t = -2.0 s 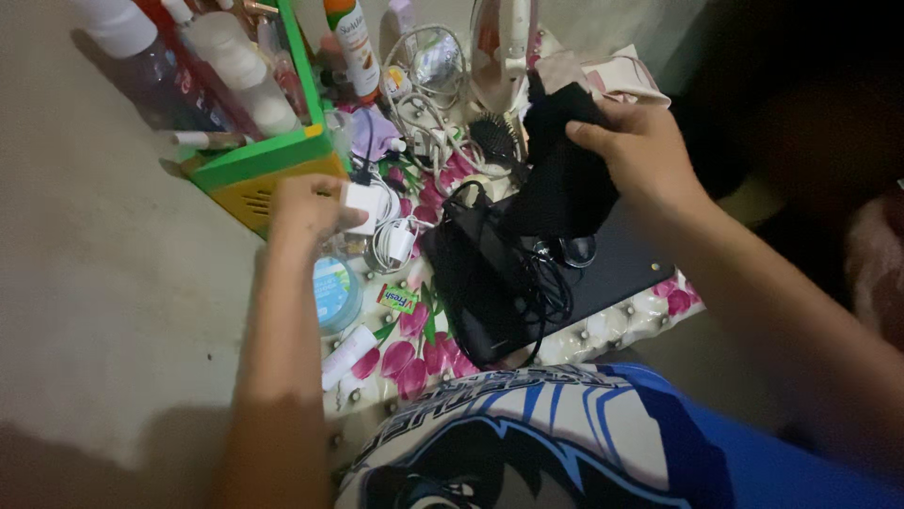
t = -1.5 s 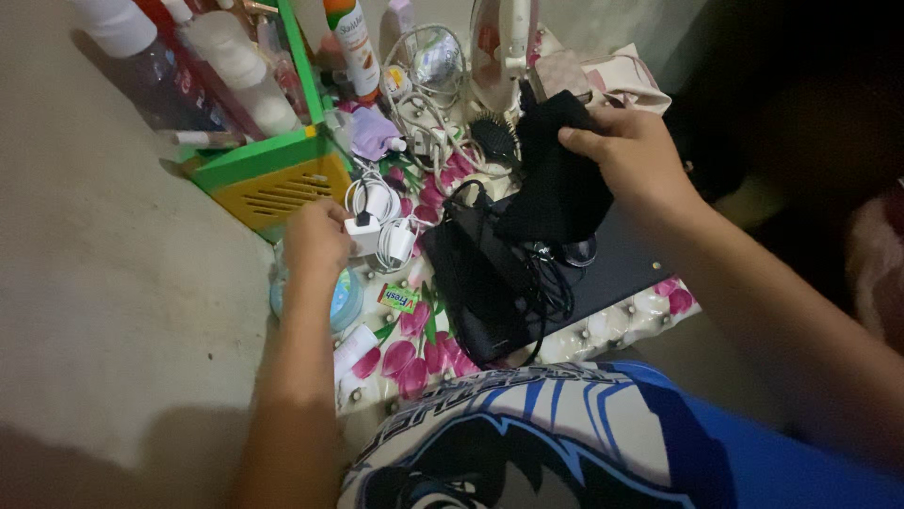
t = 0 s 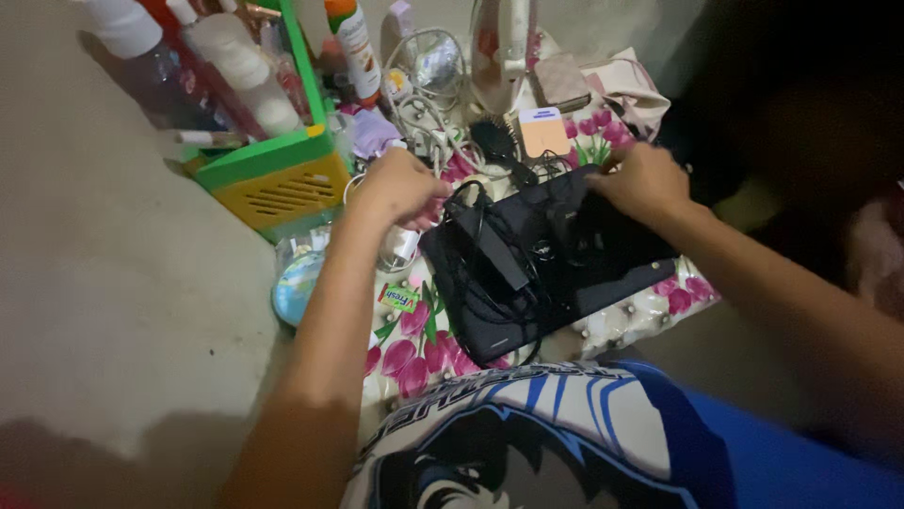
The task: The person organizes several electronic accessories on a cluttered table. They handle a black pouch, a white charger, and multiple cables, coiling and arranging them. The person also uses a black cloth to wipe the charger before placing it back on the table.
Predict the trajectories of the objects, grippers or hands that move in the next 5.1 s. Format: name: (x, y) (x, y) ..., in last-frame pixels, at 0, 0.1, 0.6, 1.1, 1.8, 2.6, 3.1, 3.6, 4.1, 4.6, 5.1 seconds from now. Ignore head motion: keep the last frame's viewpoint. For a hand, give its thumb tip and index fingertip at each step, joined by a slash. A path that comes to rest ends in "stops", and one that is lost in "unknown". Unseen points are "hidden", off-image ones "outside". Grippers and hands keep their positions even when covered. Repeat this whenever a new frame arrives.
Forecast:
black cloth: (610, 226) (596, 225) (506, 190) (431, 182) (440, 196) (542, 181) (539, 189) stops
white plug adapter with thick cord: (421, 122) (421, 122) (421, 122) (414, 135) (409, 146) (391, 67) (368, 89) (424, 119) (433, 93) (481, 120) (459, 105)
left hand: (448, 189)/(436, 204) (445, 188)/(436, 199) (435, 192)/(424, 187) (399, 181)/(404, 173) (390, 130)/(416, 151) (428, 100)/(387, 48) (401, 102)/(412, 91) (441, 131)/(463, 131) (394, 65)/(443, 65) (490, 118)/(484, 86) (469, 106)/(470, 94)
right hand: (590, 183)/(605, 170) (567, 194)/(581, 164) (481, 171)/(476, 150) (429, 152)/(425, 157) (445, 150)/(421, 147) (571, 145)/(588, 142) (511, 118)/(497, 127) (589, 43)/(580, 30) (607, 40)/(586, 48) (558, 69)/(560, 50) (484, 89)/(469, 64)

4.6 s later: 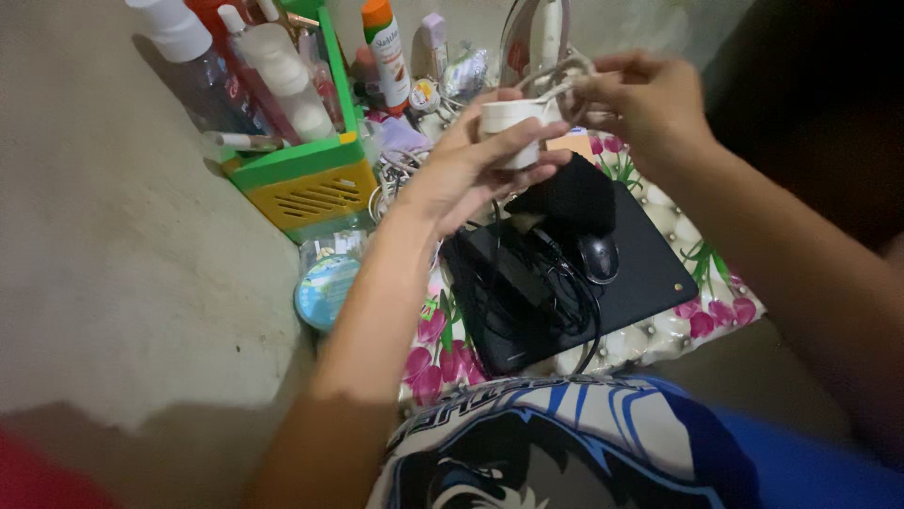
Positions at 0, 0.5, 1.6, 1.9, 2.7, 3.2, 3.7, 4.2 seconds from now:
white plug adapter with thick cord: (511, 131) (492, 116) (694, 74) (726, 57) (649, 117) (586, 150) (705, 108) (638, 173)
left hand: (523, 130)/(516, 99) (501, 118)/(501, 107) (469, 191)/(475, 175) (499, 161)/(472, 131) (454, 92)/(456, 86) (508, 111)/(500, 104) (459, 118)/(510, 141) (524, 150)/(536, 147)
right hand: (589, 85)/(591, 67) (518, 102)/(504, 78) (728, 52)/(677, 32) (768, 18)/(725, 27) (660, 73)/(617, 80) (555, 151)/(534, 132) (702, 50)/(674, 84) (628, 142)/(611, 147)

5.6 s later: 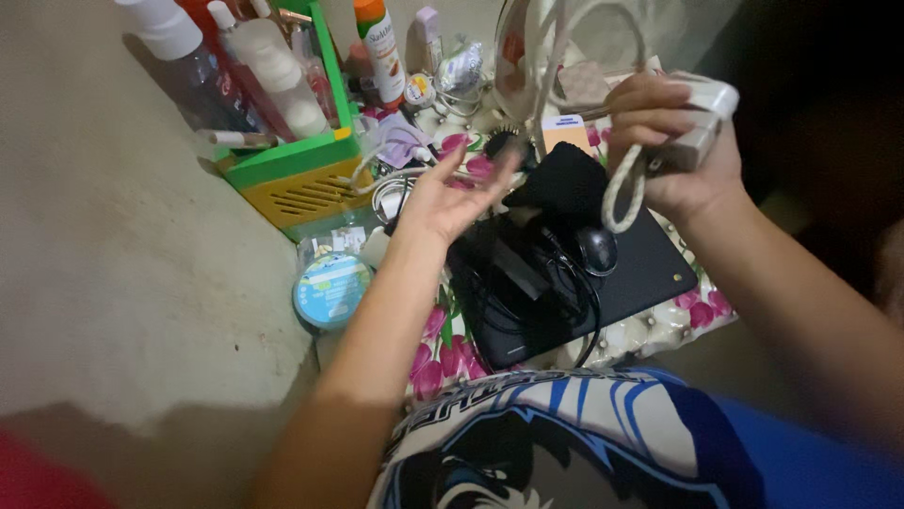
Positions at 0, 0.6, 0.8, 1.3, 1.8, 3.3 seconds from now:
white plug adapter with thick cord: (692, 123) (643, 101) (613, 138) (584, 168) (618, 201) (567, 172)
left hand: (463, 150)/(501, 159) (527, 173)/(519, 162) (559, 176)/(556, 175) (553, 206)/(547, 223) (476, 151)/(487, 144) (527, 230)/(528, 237)
right hand: (684, 70)/(675, 87) (664, 43)/(608, 84) (600, 82)/(593, 115) (573, 130)/(549, 150) (584, 172)/(565, 189) (551, 127)/(537, 148)

